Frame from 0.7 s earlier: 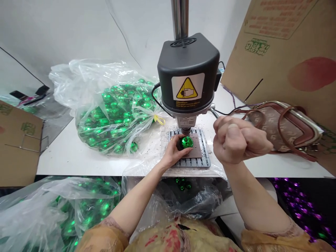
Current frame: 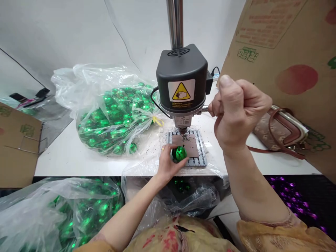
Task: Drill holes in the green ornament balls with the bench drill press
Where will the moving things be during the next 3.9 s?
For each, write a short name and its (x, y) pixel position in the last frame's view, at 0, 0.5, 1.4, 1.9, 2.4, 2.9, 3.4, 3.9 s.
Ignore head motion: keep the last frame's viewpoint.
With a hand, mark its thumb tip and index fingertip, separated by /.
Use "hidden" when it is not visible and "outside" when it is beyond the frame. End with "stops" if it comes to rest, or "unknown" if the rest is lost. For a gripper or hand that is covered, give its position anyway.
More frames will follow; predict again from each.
green ornament ball: hidden hidden (155, 129) (170, 136) (180, 139) (184, 142) stops
left hand: (187, 158)/(179, 149) (161, 143)/(163, 139) (159, 130)/(157, 125) (171, 133)/(166, 130) (184, 145)/(178, 133) (189, 147)/(183, 137) stops
right hand: (223, 77)/(225, 110) (224, 79)/(224, 113) (224, 83)/(222, 116) (228, 84)/(225, 116) (227, 85)/(228, 115) (226, 85)/(229, 116) (222, 110)/(231, 133) (216, 126)/(229, 141)

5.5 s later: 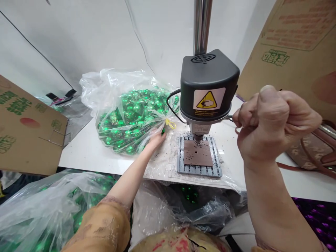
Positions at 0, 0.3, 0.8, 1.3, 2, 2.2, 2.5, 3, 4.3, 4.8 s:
green ornament ball: (163, 131) (179, 140) (189, 146) (197, 149) (197, 149) (198, 149) (198, 149) (198, 149) hidden hidden
left hand: (168, 131)/(167, 127) (176, 136)/(177, 133) (193, 149)/(188, 140) (201, 155)/(196, 142) stops
right hand: (263, 91)/(253, 124) (266, 90)/(252, 125) (264, 88)/(259, 125) (265, 89)/(260, 124) (253, 126)/(259, 147) (247, 130)/(260, 150) (243, 138)/(261, 156) (251, 117)/(255, 145) (266, 86)/(256, 122) (266, 89)/(253, 123)

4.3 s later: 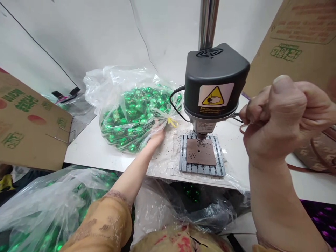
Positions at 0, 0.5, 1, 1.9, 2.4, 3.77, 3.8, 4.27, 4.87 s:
green ornament ball: hidden (173, 134) (190, 140) (200, 146) (200, 147) (198, 194) (197, 195) hidden hidden
right hand: (280, 79)/(266, 119) (281, 83)/(263, 121) (281, 83)/(264, 121) (281, 86)/(270, 124) (263, 123)/(269, 146) (280, 77)/(267, 117) (280, 77)/(266, 116) (281, 80)/(271, 122) (282, 82)/(267, 121)

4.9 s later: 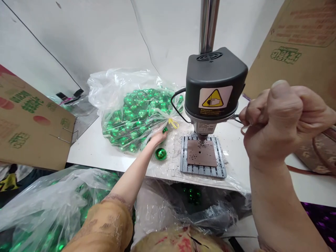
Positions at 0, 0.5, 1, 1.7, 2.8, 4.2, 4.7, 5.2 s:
green ornament ball: (164, 130) (176, 130) (188, 141) (198, 146) (201, 149) (198, 152) hidden hidden
green ornament ball: (161, 154) (161, 154) (161, 154) (161, 154) (161, 154) (161, 154) (161, 154) (180, 145)
left hand: (167, 131)/(167, 124) (176, 130)/(176, 122) (188, 143)/(185, 135) (200, 149)/(195, 141) (206, 156)/(199, 143) (204, 157)/(197, 148) (175, 161)/(174, 154) (181, 143)/(178, 140)
right hand: (278, 86)/(265, 122) (277, 86)/(265, 123) (278, 87)/(262, 122) (280, 90)/(264, 126) (263, 115)/(267, 143) (272, 86)/(265, 122) (275, 86)/(264, 120) (274, 89)/(262, 124)

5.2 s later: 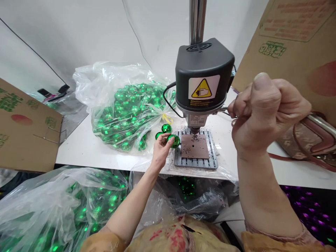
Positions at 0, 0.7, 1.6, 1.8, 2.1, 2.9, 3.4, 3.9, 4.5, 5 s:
green ornament ball: (174, 141) (191, 141) (194, 143) (194, 143) (194, 143) (190, 189) hidden hidden hidden hidden
green ornament ball: (159, 136) (159, 136) (159, 136) (159, 136) (159, 136) (159, 136) (162, 135) (187, 140) (193, 141) (197, 141)
left hand: (174, 138)/(171, 135) (196, 145)/(190, 134) (200, 149)/(192, 137) (200, 149)/(193, 137) (200, 149)/(192, 137) (197, 205)/(193, 185) (167, 132)/(166, 129) (190, 144)/(184, 135) (196, 147)/(190, 135) (199, 149)/(194, 135)
right hand: (257, 79)/(246, 115) (258, 79)/(252, 114) (244, 116)/(253, 139) (239, 124)/(254, 145) (235, 128)/(249, 146) (255, 89)/(254, 122) (255, 89)/(249, 123) (258, 90)/(254, 124) (255, 91)/(254, 125) (259, 65)/(255, 107)

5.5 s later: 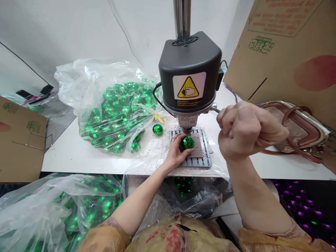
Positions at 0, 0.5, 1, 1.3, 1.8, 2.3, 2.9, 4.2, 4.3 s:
green ornament ball: (188, 143) (187, 143) (188, 143) (183, 147) (179, 201) hidden hidden hidden hidden
green ornament ball: (158, 130) (158, 130) (158, 130) (158, 130) (158, 130) (178, 136) (187, 140) stops
left hand: (193, 149)/(188, 136) (194, 149)/(188, 136) (193, 149)/(187, 136) (191, 151)/(182, 140) (162, 138)/(162, 134) (184, 140)/(176, 133) (191, 147)/(186, 134) (193, 149)/(186, 137) (193, 149)/(186, 137)
right hand: (239, 109)/(245, 136) (232, 122)/(245, 143) (228, 125)/(242, 147) (244, 70)/(245, 112) (250, 70)/(239, 113) (247, 75)/(243, 115) (247, 76)/(245, 117) (232, 125)/(243, 144) (230, 125)/(245, 145)

